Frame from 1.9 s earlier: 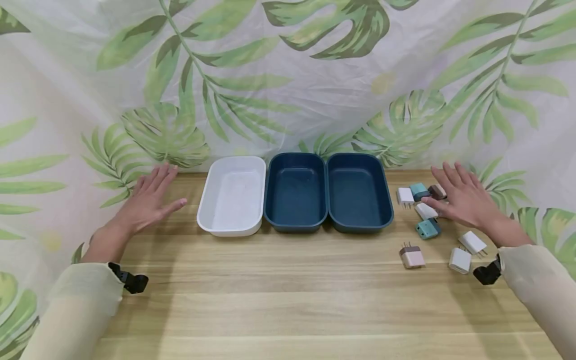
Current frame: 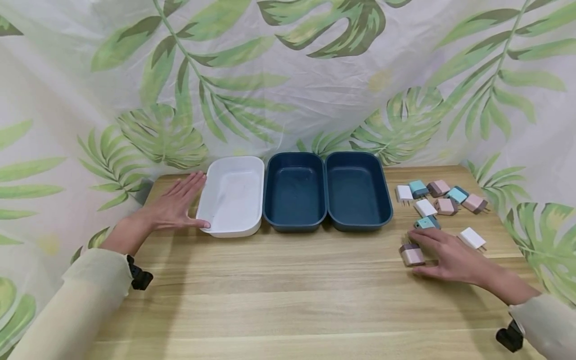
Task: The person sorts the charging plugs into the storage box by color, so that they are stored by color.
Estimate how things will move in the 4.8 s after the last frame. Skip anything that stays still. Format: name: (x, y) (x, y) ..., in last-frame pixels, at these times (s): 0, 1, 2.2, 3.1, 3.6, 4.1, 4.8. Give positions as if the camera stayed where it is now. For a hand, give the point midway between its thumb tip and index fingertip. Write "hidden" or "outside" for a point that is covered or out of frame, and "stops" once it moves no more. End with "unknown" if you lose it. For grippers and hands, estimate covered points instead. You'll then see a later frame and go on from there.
pink and gray charger plug: (412, 255) (412, 255) (424, 242) (359, 225) (317, 216) (282, 200) (249, 192)
right hand: (397, 251) (396, 252) (409, 242) (343, 224) (303, 217) (268, 201) (234, 193)

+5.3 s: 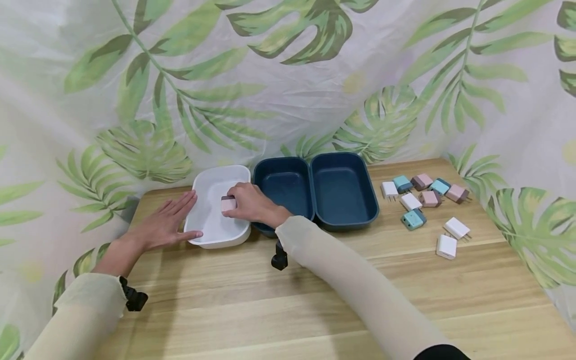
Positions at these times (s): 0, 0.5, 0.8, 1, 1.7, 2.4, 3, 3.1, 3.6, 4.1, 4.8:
pink and gray charger plug: (229, 204) (227, 205) (234, 216) stops
right hand: (217, 205) (216, 206) (216, 204) (216, 202) (232, 199) (288, 187) (337, 179) (343, 178) (371, 180) (399, 186) (415, 196)

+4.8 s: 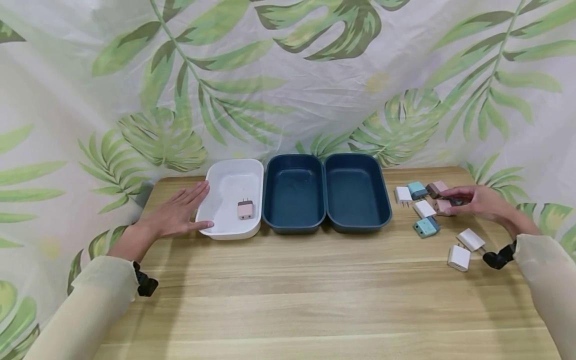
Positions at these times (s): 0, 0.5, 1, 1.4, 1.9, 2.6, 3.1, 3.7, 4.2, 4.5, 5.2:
pink and gray charger plug: (445, 206) (447, 208) (447, 210) (449, 208) (451, 199) (424, 190) (389, 191) (347, 192) (313, 193) (293, 191) (255, 189)
right hand: (430, 203) (428, 210) (426, 212) (429, 210) (433, 201) (405, 192) (372, 193) (333, 195) (298, 195) (280, 193) (240, 190)

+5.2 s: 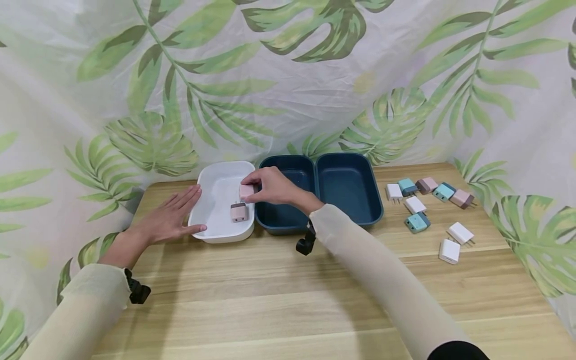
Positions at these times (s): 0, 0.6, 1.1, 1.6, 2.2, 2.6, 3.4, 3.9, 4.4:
pink and gray charger plug: (248, 191) (225, 200) (219, 203) (214, 219) stops
right hand: (232, 192) (210, 201) (205, 203) (204, 202) (207, 203) (225, 197) (291, 178) (339, 164) (379, 167)

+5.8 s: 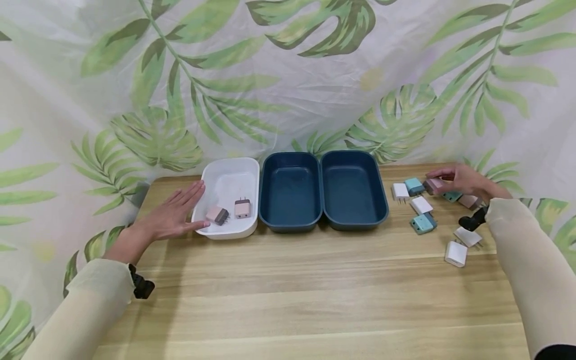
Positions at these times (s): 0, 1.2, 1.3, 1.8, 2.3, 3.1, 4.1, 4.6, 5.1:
pink and gray charger plug: (434, 185) (434, 176) (433, 175) (415, 169) (383, 171) (319, 182) (252, 195) (239, 206) (240, 212)
right hand: (416, 184) (419, 177) (417, 176) (400, 171) (370, 173) (305, 186) (237, 196) (226, 207) (227, 215)

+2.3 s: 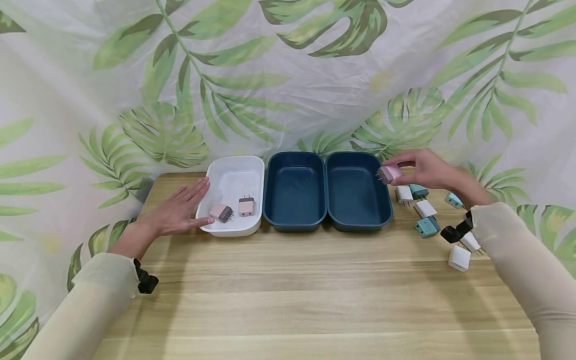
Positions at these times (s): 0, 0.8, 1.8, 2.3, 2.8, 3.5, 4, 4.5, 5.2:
pink and gray charger plug: (389, 173) (326, 182) (258, 193) (244, 204) (244, 210) (242, 222) stops
right hand: (376, 175) (311, 185) (243, 193) (231, 205) (231, 212) (234, 208) (247, 202) (267, 201) (308, 198)

